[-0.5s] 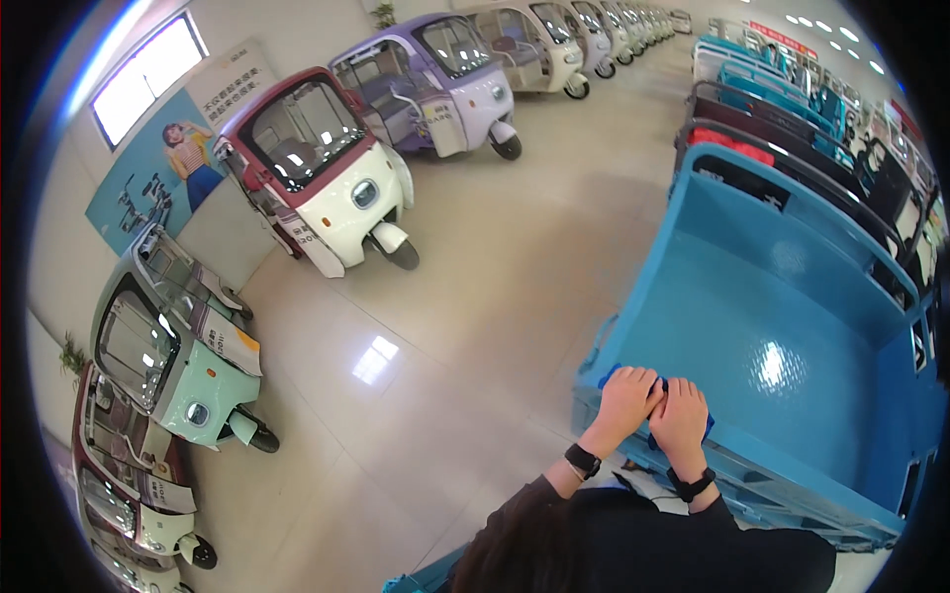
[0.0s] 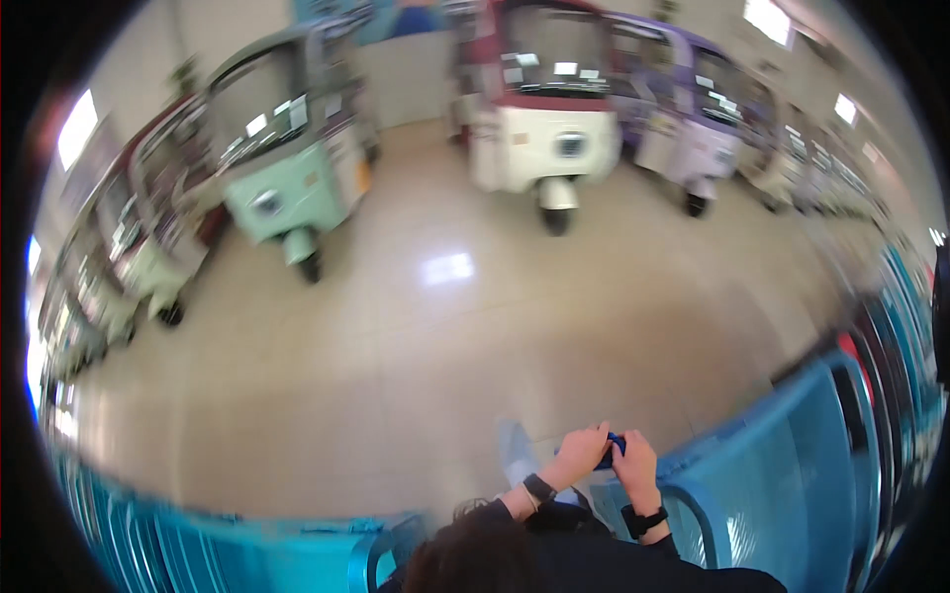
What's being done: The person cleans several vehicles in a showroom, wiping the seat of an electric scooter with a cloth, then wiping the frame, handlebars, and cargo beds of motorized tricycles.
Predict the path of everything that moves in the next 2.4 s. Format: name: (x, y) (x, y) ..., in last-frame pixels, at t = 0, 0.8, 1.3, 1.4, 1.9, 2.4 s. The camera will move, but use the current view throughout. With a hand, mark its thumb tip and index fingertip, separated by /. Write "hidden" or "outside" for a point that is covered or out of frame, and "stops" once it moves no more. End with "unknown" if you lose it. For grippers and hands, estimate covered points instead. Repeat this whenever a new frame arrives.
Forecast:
blue cleaning cloth: (613, 446) (371, 378) (285, 444) (277, 464) (276, 555) (297, 538)
left hand: (607, 440)/(601, 433) (369, 380)/(361, 380) (282, 457)/(286, 469) (274, 481)/(278, 492) (299, 573)/(297, 583) (328, 530)/(324, 543)
right hand: (615, 446)/(621, 438) (389, 375)/(374, 369) (290, 424)/(286, 422) (281, 441)/(278, 439) (252, 526)/(251, 536) (268, 515)/(268, 528)

